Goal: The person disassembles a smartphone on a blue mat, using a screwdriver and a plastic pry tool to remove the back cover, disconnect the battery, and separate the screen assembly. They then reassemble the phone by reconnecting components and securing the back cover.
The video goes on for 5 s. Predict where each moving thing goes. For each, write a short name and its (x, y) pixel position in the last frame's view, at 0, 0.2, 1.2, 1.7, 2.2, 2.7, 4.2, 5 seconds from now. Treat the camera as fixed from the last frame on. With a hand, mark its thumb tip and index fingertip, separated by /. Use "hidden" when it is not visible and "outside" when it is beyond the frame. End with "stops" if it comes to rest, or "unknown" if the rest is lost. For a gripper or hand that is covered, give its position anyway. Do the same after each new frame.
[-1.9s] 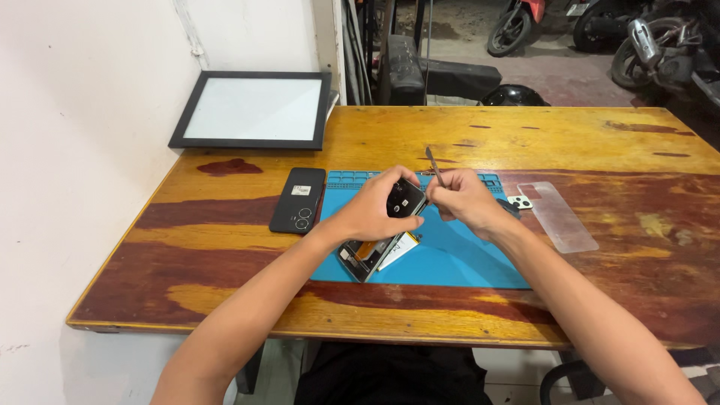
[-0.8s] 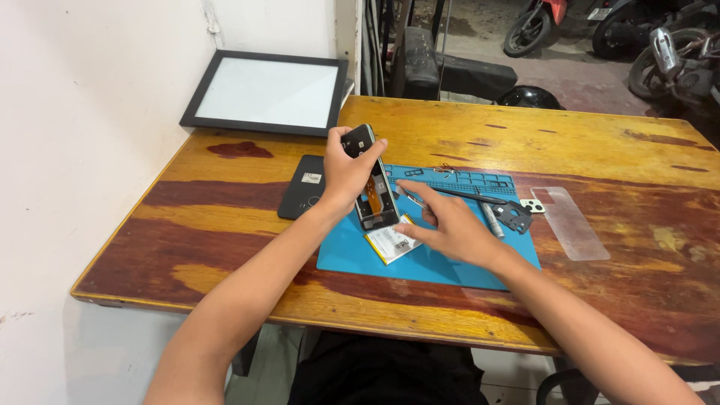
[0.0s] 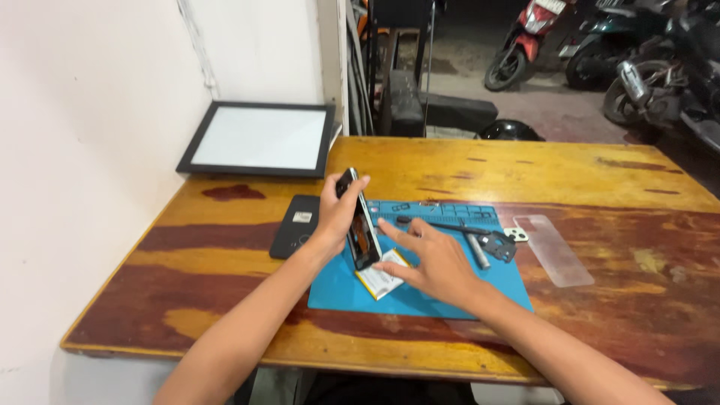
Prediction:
left hand: (365, 175)/(355, 176) (363, 178)/(356, 180) (371, 186)/(364, 189) (375, 187)/(366, 183) (370, 185)/(361, 185) (368, 183)/(359, 184) (371, 182)/(367, 186) (366, 178)/(363, 185)
right hand: (378, 267)/(380, 219) (380, 266)/(382, 217) (381, 250)/(379, 249) (380, 256)/(382, 264) (383, 251)/(381, 255) (386, 251)/(387, 257) (375, 288)/(402, 277) (375, 283)/(404, 269)

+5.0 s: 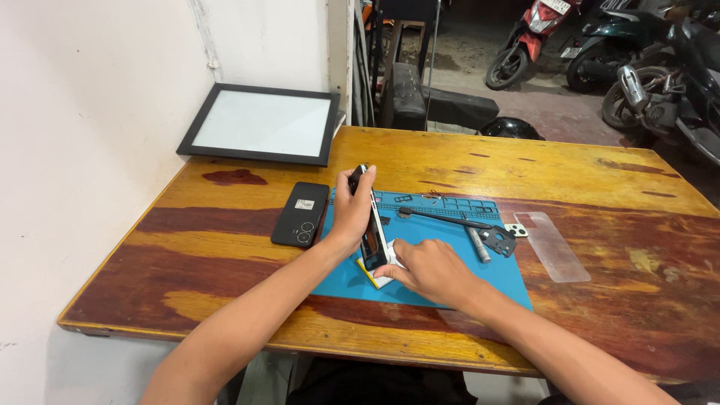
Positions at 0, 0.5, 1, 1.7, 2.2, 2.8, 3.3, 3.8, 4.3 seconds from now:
opened smartphone body: (371, 223) (371, 222) (369, 219) (370, 218) (370, 216) (378, 204) (384, 186) (388, 178) (395, 186)
pale green phone housing frame: (377, 217) (377, 216) (373, 213) (376, 213) (376, 212) (384, 199) (385, 179) (387, 172) (396, 179)
left hand: (372, 170)/(368, 177) (376, 169)/(372, 176) (368, 164)/(364, 177) (379, 167)/(368, 172) (369, 162)/(368, 171) (368, 160)/(369, 157) (400, 187)/(399, 179) (408, 198)/(412, 186) (410, 205)/(414, 195)
right hand: (376, 276)/(406, 264) (379, 277)/(401, 266) (379, 269)/(407, 254) (380, 274)/(407, 255) (375, 273)/(406, 257) (386, 257)/(414, 244) (401, 242)/(423, 230) (409, 234)/(428, 225) (404, 244)/(428, 230)

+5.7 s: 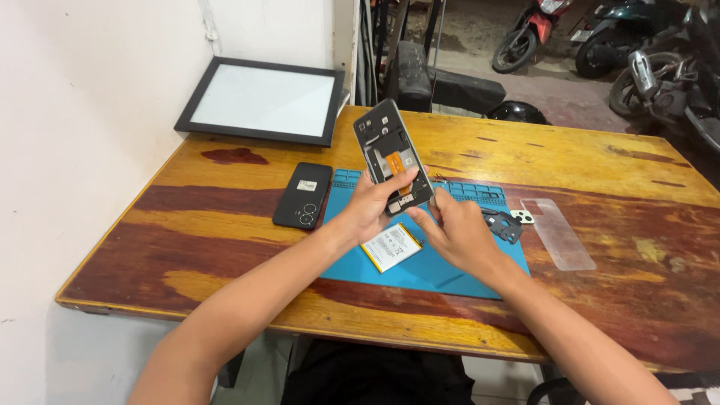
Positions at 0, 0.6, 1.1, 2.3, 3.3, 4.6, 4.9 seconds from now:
opened smartphone body: (393, 158) (393, 158) (384, 154) (394, 158) (399, 167) (399, 174) (397, 175)
pale green phone housing frame: (391, 151) (392, 152) (388, 148) (393, 152) (402, 160) (400, 167) (398, 168)
thin metal pry tool: hidden (437, 201) (444, 234) (443, 244) (446, 245) hidden hidden
left hand: (412, 173)/(413, 165) (416, 184)/(416, 176) (392, 161)/(393, 157) (410, 179)/(414, 167) (412, 175)/(407, 168) (407, 171)/(407, 173) (407, 172)/(405, 172)
right hand: (409, 212)/(435, 218) (421, 204)/(435, 201) (428, 195)/(413, 212) (428, 192)/(423, 217) (426, 196)/(417, 224) (407, 218)/(419, 221) (408, 217)/(428, 219)

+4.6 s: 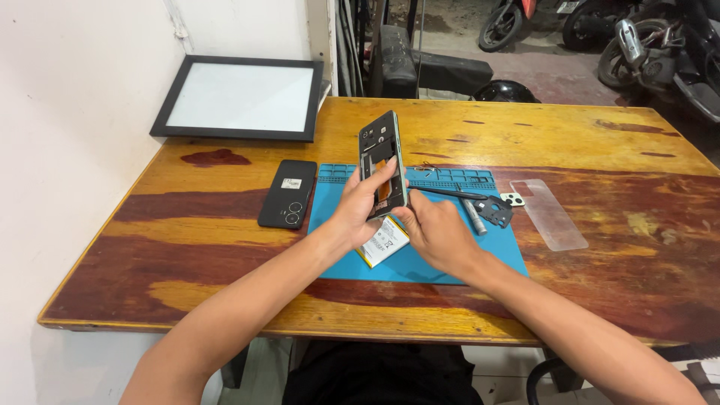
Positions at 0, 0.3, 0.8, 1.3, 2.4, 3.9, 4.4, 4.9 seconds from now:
opened smartphone body: (382, 164) (380, 165) (377, 173) (369, 173) (366, 177) (366, 163) (370, 170) (367, 172)
pale green phone housing frame: (384, 158) (381, 158) (377, 166) (369, 166) (364, 171) (368, 155) (375, 167) (372, 170)
left hand: (391, 161)/(391, 163) (391, 162)/(389, 162) (388, 164)/(385, 166) (382, 168)/(375, 166) (370, 155)/(362, 168) (381, 157)/(368, 161) (344, 138)/(356, 154) (350, 139)/(361, 150)
right hand: (393, 210)/(406, 211) (395, 208)/(415, 209) (398, 205)/(421, 207) (393, 206)/(419, 208) (392, 235)/(386, 209) (390, 236)/(402, 224) (392, 232)/(401, 222) (395, 228)/(390, 201)

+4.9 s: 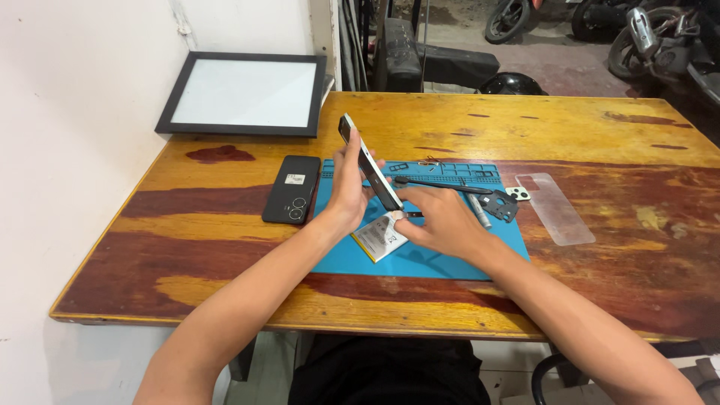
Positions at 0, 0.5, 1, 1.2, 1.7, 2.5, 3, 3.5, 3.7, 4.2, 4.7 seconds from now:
opened smartphone body: (370, 166) (371, 166) (383, 169) (384, 171) (386, 174) (392, 179) (394, 181) (393, 182) (394, 181) (393, 179) (384, 176)
pale green phone housing frame: (375, 164) (377, 163) (391, 164) (392, 164) (397, 169) (402, 174) (403, 175) (410, 176) (409, 176) (402, 176) (389, 172)
thin metal pry tool: (414, 214) (414, 212) (422, 207) (420, 206) (428, 199) (435, 193) (444, 217) (441, 195) (442, 196) (455, 192) (448, 189)
left hand: (352, 133)/(363, 144) (360, 137)/(367, 138) (386, 154)/(382, 144) (387, 156)/(382, 141) (390, 159)/(382, 146) (389, 162)/(380, 146) (392, 164)/(383, 147) (393, 163)/(383, 146) (394, 164)/(383, 148) (389, 161)/(380, 146) (363, 144)/(379, 146)
right hand: (398, 222)/(393, 195) (400, 221)/(394, 199) (403, 214)/(409, 197) (400, 213)/(408, 197) (407, 204)/(412, 189) (410, 191)/(409, 182) (417, 171)/(411, 183) (412, 177)/(412, 184) (418, 168)/(417, 181) (416, 195)/(415, 177) (412, 210)/(413, 203)

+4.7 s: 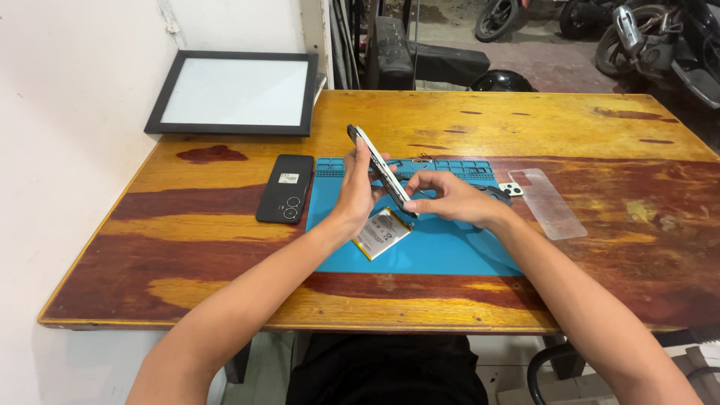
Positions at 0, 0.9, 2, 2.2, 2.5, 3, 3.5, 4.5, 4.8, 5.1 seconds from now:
pale green phone housing frame: (384, 171) (394, 181) (430, 143) (463, 127) (507, 116) (557, 158) (544, 169) (538, 166) stops
thin metal pry tool: (443, 187) (432, 183) (475, 155) (506, 140) (555, 124) (610, 146) (588, 158) (540, 154) stops
left hand: (357, 143)/(373, 145) (353, 142)/(381, 152) (359, 142)/(377, 152) (361, 143)/(379, 154) stops
right hand: (407, 208)/(408, 201) (409, 193)/(409, 197) (451, 163)/(449, 166) (485, 148)/(480, 149) (535, 136)/(533, 137) (594, 161)/(599, 164) (581, 174)/(578, 175) (526, 163)/(531, 164) stops

